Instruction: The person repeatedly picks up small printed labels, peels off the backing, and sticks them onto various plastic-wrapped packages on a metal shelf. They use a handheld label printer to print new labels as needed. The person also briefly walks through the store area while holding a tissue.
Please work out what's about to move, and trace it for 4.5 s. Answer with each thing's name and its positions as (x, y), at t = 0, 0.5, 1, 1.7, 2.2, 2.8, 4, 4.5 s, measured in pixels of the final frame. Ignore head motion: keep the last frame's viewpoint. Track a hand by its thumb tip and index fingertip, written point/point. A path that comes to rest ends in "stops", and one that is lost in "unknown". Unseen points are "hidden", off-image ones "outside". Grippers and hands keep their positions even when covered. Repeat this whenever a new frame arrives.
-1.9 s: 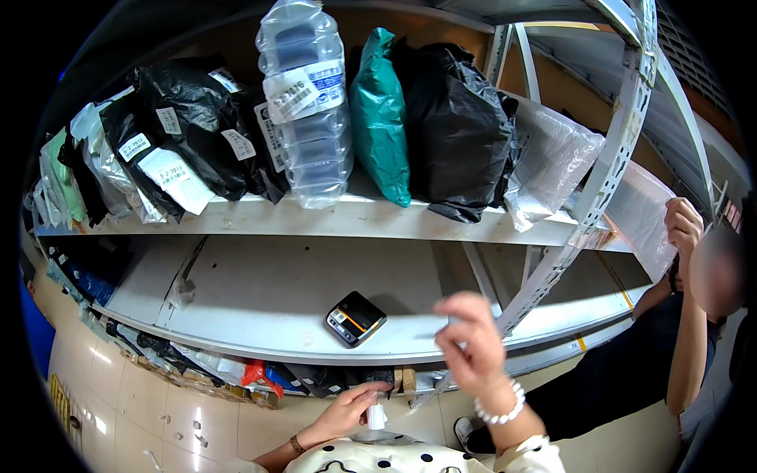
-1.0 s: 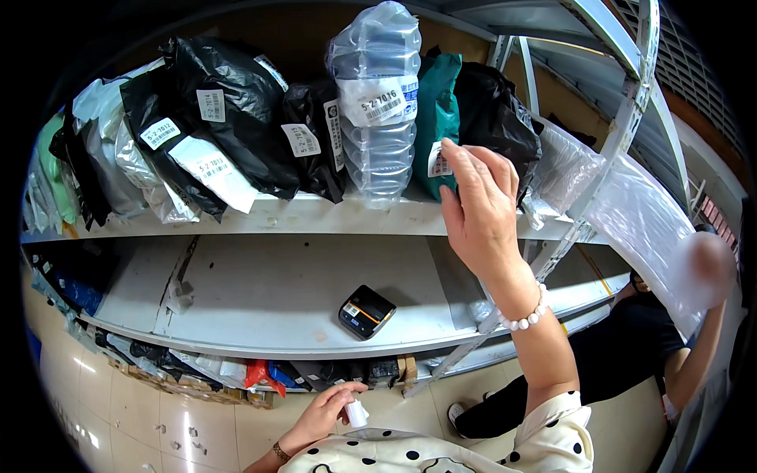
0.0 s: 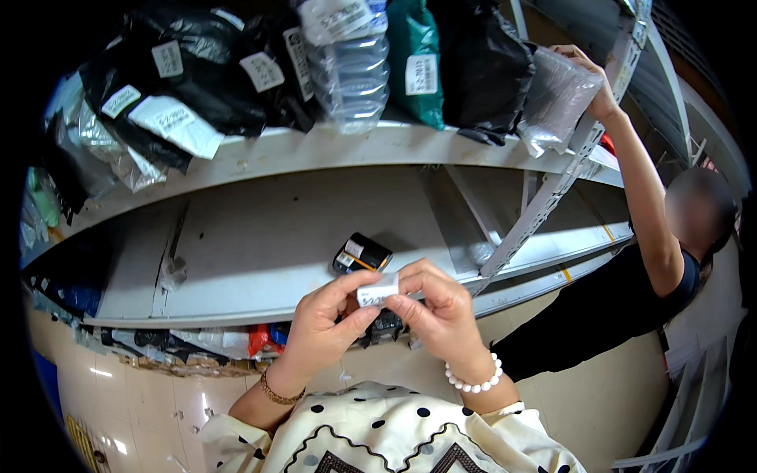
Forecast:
white barcode label 5-2-7018: (377, 292) (381, 297) (489, 87) (484, 78) stops
white barcode label 5-2-7019: hidden hidden (406, 324) (381, 267) (412, 260) (522, 77) (502, 70) (493, 74)
white label backing strip: (371, 300) (388, 290) (400, 333) (377, 293) (398, 288) (451, 276) (418, 318) (409, 344)
left hand: (373, 316)/(375, 279) (390, 308)/(377, 304) (400, 337)/(377, 333) (370, 283)/(365, 286) (404, 273)/(395, 276) (469, 273)/(448, 266) (414, 308)/(408, 315) (399, 336)/(406, 345)
right hand: (388, 304)/(397, 298) (396, 304)/(400, 293) (499, 92)/(504, 89) (452, 216)/(448, 176) (432, 267)/(435, 254) (544, 77)/(533, 71) (434, 106)/(512, 77) (418, 114)/(503, 78)

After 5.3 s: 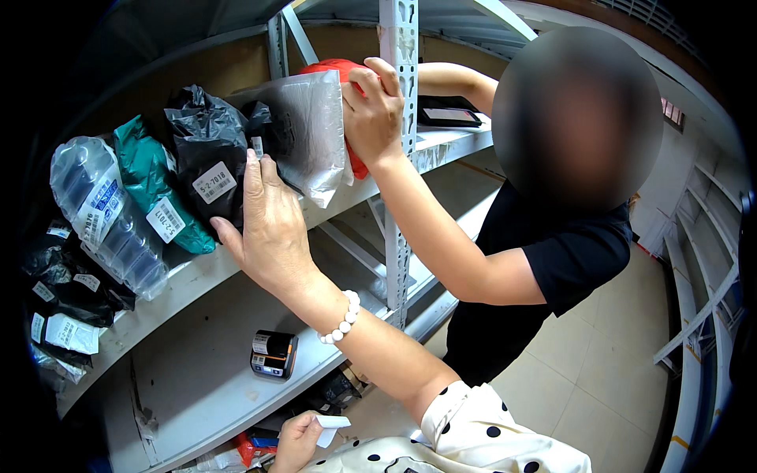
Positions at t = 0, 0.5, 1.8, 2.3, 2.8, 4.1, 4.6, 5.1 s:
white label backing strip: (330, 427) (333, 428) (199, 382) stops
white plastic package: (307, 132) (307, 132) (307, 132) (307, 132) (307, 132) (307, 132) (309, 123) (273, 134)
red plastic package: (343, 101) (343, 101) (343, 101) (343, 101) (343, 101) (343, 101) (340, 94) (286, 105)
left hand: (319, 420)/(329, 425) (321, 418)/(327, 426) (180, 393)/(174, 386) (233, 406)/(225, 394) stops
right hand: (223, 224)/(258, 152) (220, 228)/(254, 154) (224, 226)/(256, 153) (227, 228)/(256, 154) (227, 227)/(255, 156) (229, 231)/(254, 160) (312, 155)/(358, 104) (292, 169)/(303, 125)

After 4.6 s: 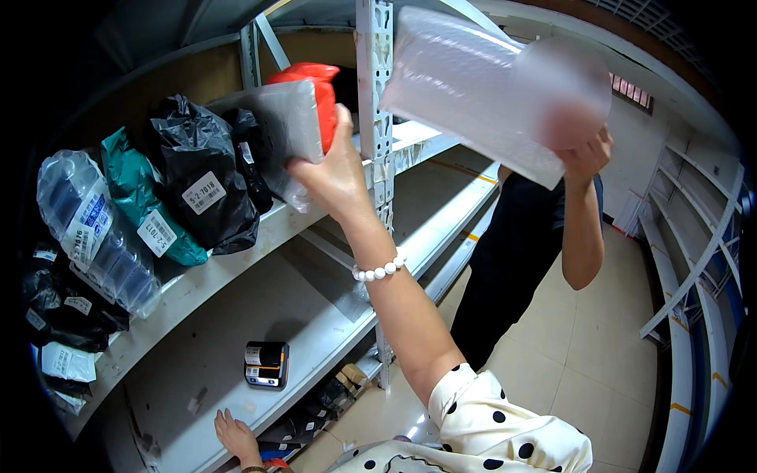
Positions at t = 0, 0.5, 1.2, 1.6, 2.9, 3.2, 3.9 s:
white plastic package: (290, 130) (259, 142) (266, 144) (264, 145) (261, 155) (256, 150) (261, 146)
red plastic package: (317, 101) (270, 112) (281, 117) (285, 121) (284, 145) (282, 127) (285, 123)
left hand: (236, 424)/(225, 412) (234, 423)/(224, 412) (234, 424)/(224, 413) (235, 425)/(225, 414) (239, 413)/(218, 406) (244, 389)/(229, 384) (263, 387)/(234, 382)
right hand: (295, 162)/(337, 109) (276, 176)/(286, 132) (262, 203)/(309, 149) (272, 190)/(300, 151) (267, 200)/(289, 138) (270, 203)/(295, 136) (271, 202)/(296, 136)

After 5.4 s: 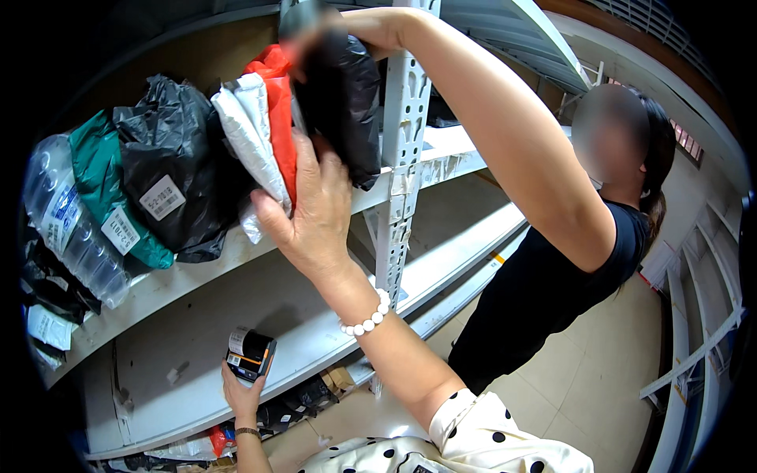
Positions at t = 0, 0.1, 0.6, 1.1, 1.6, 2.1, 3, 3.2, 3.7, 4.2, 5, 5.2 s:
strip of printed white labels: (237, 342) (237, 342) (237, 342) (238, 341) (248, 338) (249, 334) (256, 329) (261, 332) (254, 333) (267, 341) (276, 329) (299, 322)
white plastic package: (251, 142) (259, 157) stops
red plastic package: (279, 118) (304, 132) stops
left hand: (261, 380)/(222, 360) (262, 379)/(225, 360) (267, 375)/(227, 358) (273, 375)/(230, 357) (274, 370)/(229, 355) (273, 372)/(231, 355) (271, 372)/(230, 355) (271, 372)/(230, 356) (268, 368)/(229, 354) (271, 372)/(232, 357) (271, 371)/(231, 355) (263, 373)/(226, 358)
right hand: (266, 198)/(306, 132) (277, 212)/(315, 149) (304, 289)/(307, 255) (251, 339)/(248, 333) (238, 325)/(249, 322) (247, 315)/(260, 318) (260, 307)/(269, 311) (269, 312)/(278, 315) (300, 305)/(305, 309) (262, 329)/(270, 332) (281, 320)/(283, 319) (296, 320)/(300, 320)

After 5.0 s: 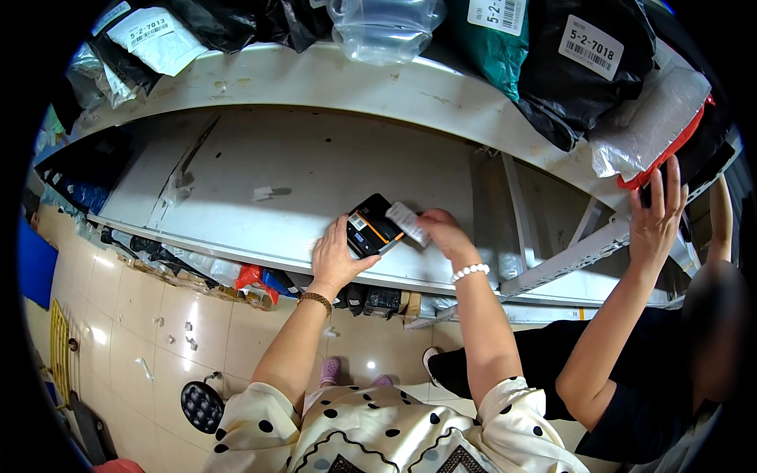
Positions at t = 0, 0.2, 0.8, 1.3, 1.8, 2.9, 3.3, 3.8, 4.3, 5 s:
strip of printed white labels: (408, 222) (439, 234) (434, 297) (425, 303) (429, 358) (567, 312) (649, 295) (636, 302) (683, 174) (512, 307)
white barcode label 5-2-7020: hidden hidden hidden hidden (478, 317) (494, 337) hidden hidden hidden hidden
white plastic package: (648, 124) (648, 124) (648, 124) (648, 124) (648, 124) (648, 124) (648, 124) (662, 109) (644, 86) hidden
left hand: (373, 257)/(344, 215) (365, 254)/(339, 214) (406, 306)/(411, 302) (408, 304)/(420, 303) (426, 332)/(431, 345) (478, 325)/(465, 315) (622, 172)/(604, 138) (626, 165)/(619, 159) (612, 145)/(597, 147) (517, 357)/(521, 331)
right hand: (417, 217)/(417, 218) (435, 229)/(437, 232) (450, 285)/(449, 269) (422, 316)/(421, 295) (453, 306)/(457, 296) (556, 317)/(562, 310) (631, 294)/(638, 285) (620, 301)/(623, 294) (662, 165)/(678, 166) (573, 299)/(577, 280)

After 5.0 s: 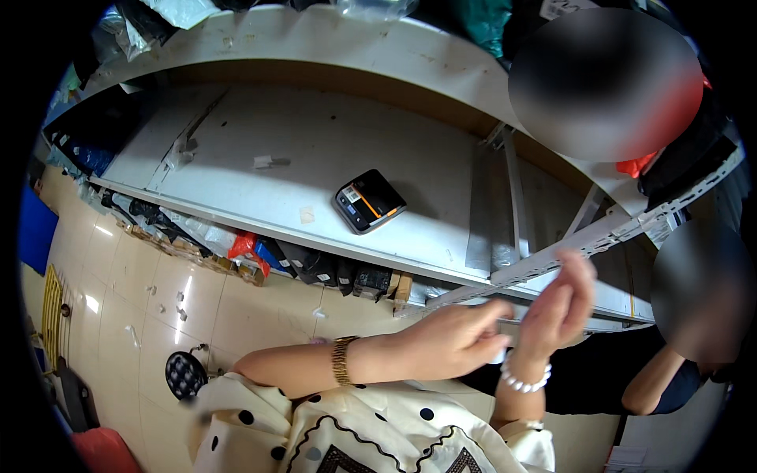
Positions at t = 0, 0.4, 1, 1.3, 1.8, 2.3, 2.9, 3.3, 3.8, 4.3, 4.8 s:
strip of printed white labels: (497, 276) (440, 313) (442, 293) (433, 314) (440, 320) (459, 321) (479, 323) (647, 188) (630, 143) (599, 136) (622, 136)
white barcode label 5-2-7021: hidden hidden hidden hidden hidden hidden (507, 301) (538, 303) (589, 299) hidden hidden
white plastic package: hidden hidden (616, 71) (616, 71) (616, 71) (616, 71) (616, 71) (616, 71) (638, 37) (634, 20) (656, 43)
left hand: (502, 340)/(508, 314) (416, 308)/(430, 293) (421, 308)/(425, 296) (426, 328)/(440, 302) (442, 321)/(430, 316) (460, 322)/(453, 317) (479, 337)/(442, 319) (657, 191)/(630, 176) (626, 143)/(605, 127) (619, 114)/(608, 101) (607, 134)/(599, 121)
right hand: (564, 285)/(569, 264) (436, 330)/(443, 313) (443, 313)/(442, 306) (441, 320)/(441, 317) (449, 326)/(453, 313) (468, 331)/(474, 318) (515, 316)/(518, 311) (534, 313)/(540, 307) (588, 307)/(597, 297) unknown

